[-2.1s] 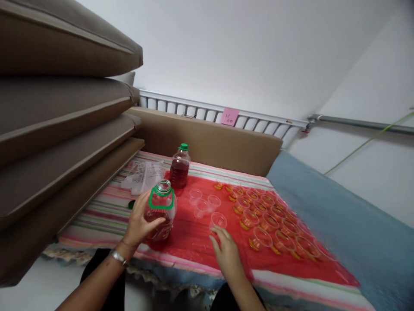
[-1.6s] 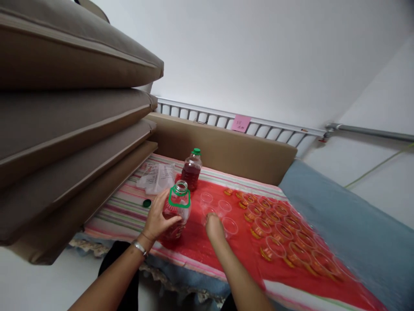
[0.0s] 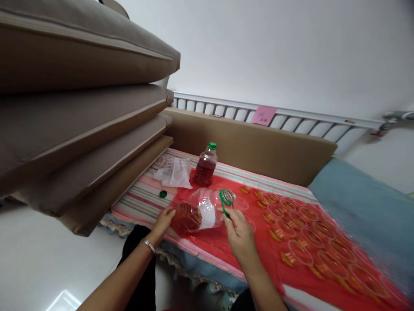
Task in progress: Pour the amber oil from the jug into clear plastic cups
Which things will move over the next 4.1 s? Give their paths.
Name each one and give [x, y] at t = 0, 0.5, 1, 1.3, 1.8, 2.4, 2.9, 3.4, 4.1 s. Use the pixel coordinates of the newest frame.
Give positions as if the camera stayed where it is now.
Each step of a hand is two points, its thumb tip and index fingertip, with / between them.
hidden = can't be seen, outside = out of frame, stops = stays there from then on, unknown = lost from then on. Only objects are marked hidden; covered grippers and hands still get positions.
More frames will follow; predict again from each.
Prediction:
clear oil jug with green handle: [199, 213] [207, 212] [183, 210] [180, 209] [178, 207] [177, 207] [178, 206] [181, 205] [177, 203]
right hand: [226, 215]/[218, 211] [230, 217]/[222, 215] [211, 215]/[207, 214] [210, 212]/[206, 210] [206, 212]/[204, 212] [206, 212]/[205, 214] [208, 212]/[207, 213] stops

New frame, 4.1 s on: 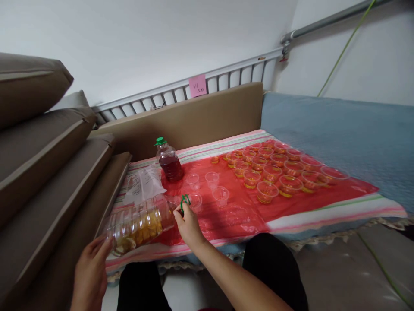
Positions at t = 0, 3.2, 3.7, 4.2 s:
clear oil jug with green handle: [141, 226] [140, 225] [145, 229] [155, 225]
left hand: [113, 235]/[108, 234] [112, 235]/[107, 232] [117, 240]/[129, 237] [146, 223]/[150, 218]
right hand: [177, 211]/[177, 213] [177, 211]/[178, 213] [166, 200]/[165, 209] [144, 199]/[145, 210]

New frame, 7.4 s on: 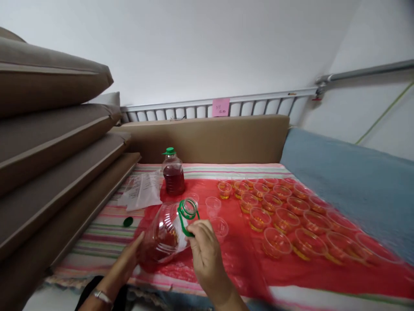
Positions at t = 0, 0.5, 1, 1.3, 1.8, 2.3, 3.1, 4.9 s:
clear oil jug with green handle: [168, 232] [177, 224] [166, 232] [162, 233] [163, 231] [164, 229] [167, 227] [172, 227]
right hand: [194, 235]/[184, 234] [212, 237]/[210, 243] [204, 236]/[200, 242] [203, 232]/[200, 244] [206, 230]/[201, 239] [207, 229]/[202, 238] [208, 228]/[204, 239] [187, 230]/[180, 223]

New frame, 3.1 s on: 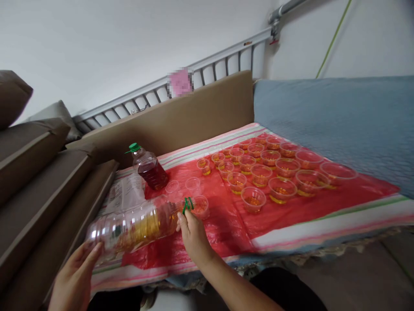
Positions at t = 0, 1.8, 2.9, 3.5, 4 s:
clear oil jug with green handle: [135, 230] [143, 226] [126, 237] [123, 235] [122, 234]
clear plastic cup: [200, 207] [200, 207] [202, 208] [210, 181] [207, 179]
left hand: [108, 240]/[105, 239] [126, 235]/[128, 229] [123, 234]/[107, 215] [125, 236]/[104, 216] [124, 236]/[103, 217]
right hand: [181, 213]/[179, 225] [144, 228]/[135, 224] [207, 213]/[204, 217] [212, 184]/[212, 186] [206, 185]/[208, 179]

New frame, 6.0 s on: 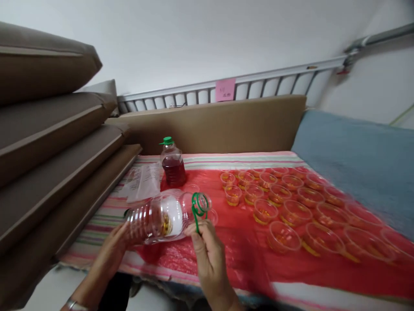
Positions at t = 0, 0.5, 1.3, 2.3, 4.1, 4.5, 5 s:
clear oil jug with green handle: [163, 218] [153, 222] [151, 219] [153, 217] [148, 229] [124, 231] [134, 228]
left hand: [132, 220]/[145, 222] [122, 225]/[121, 225] [124, 222]/[119, 219] unknown
right hand: [195, 232]/[187, 237] [188, 233]/[183, 240] [193, 226]/[187, 235] [196, 223]/[189, 233] [148, 224]/[143, 234] [122, 231]/[118, 225] [210, 231]/[208, 227]

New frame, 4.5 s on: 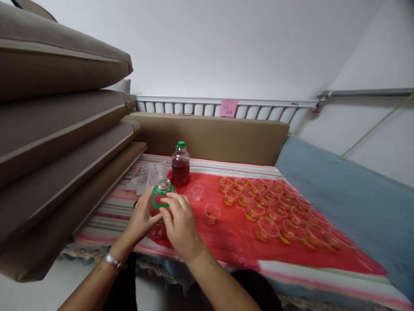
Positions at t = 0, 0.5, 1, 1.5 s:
clear plastic cup: [212, 213] [213, 214] [238, 213] [235, 208]
right hand: [168, 207]/[163, 202] [215, 222]/[212, 219] [237, 216]/[237, 218] [215, 203]/[216, 196]

